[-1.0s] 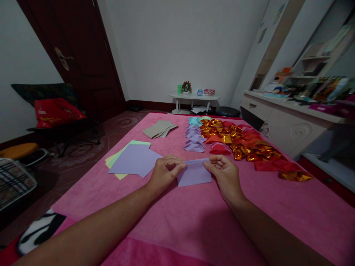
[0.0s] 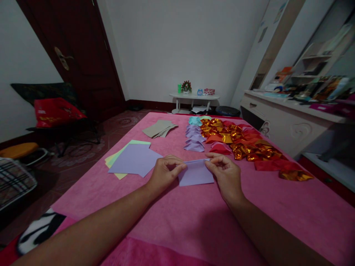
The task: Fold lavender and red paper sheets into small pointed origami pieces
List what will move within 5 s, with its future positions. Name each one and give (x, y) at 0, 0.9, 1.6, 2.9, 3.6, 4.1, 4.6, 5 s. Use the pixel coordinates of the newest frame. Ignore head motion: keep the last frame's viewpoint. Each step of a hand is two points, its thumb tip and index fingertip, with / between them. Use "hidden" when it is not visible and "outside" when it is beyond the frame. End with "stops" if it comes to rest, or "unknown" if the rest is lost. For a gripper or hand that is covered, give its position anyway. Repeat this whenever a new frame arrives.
right hand: (207, 161)/(211, 164) (207, 162)/(211, 159) (205, 163)/(204, 160) (203, 162)/(203, 162) stops

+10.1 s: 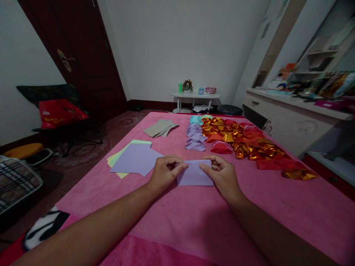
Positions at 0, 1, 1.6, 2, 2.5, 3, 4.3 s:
left hand: (187, 165)/(186, 168) (186, 165)/(186, 168) (187, 165)/(187, 168) (186, 163)/(185, 167) (185, 161)/(181, 169) (184, 162)/(180, 169) (178, 173)/(193, 171)
right hand: (200, 165)/(203, 161) (205, 162)/(208, 159) (208, 160)/(208, 164) (210, 159)/(212, 162) (208, 159)/(211, 162) (208, 159)/(210, 162) (204, 166)/(204, 167)

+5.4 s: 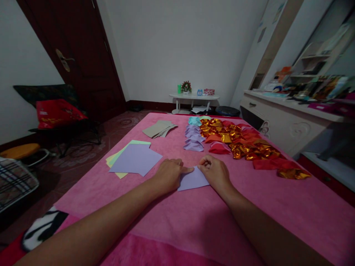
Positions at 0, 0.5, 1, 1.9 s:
folded lavender paper sheet: (194, 179) (191, 179) (195, 177) (182, 172)
left hand: (182, 173)/(193, 169) (186, 172)/(191, 172) (179, 174)/(184, 176) (176, 152)/(174, 146)
right hand: (202, 166)/(201, 166) (200, 166)/(193, 164) (171, 186)/(181, 158) (194, 169)/(198, 177)

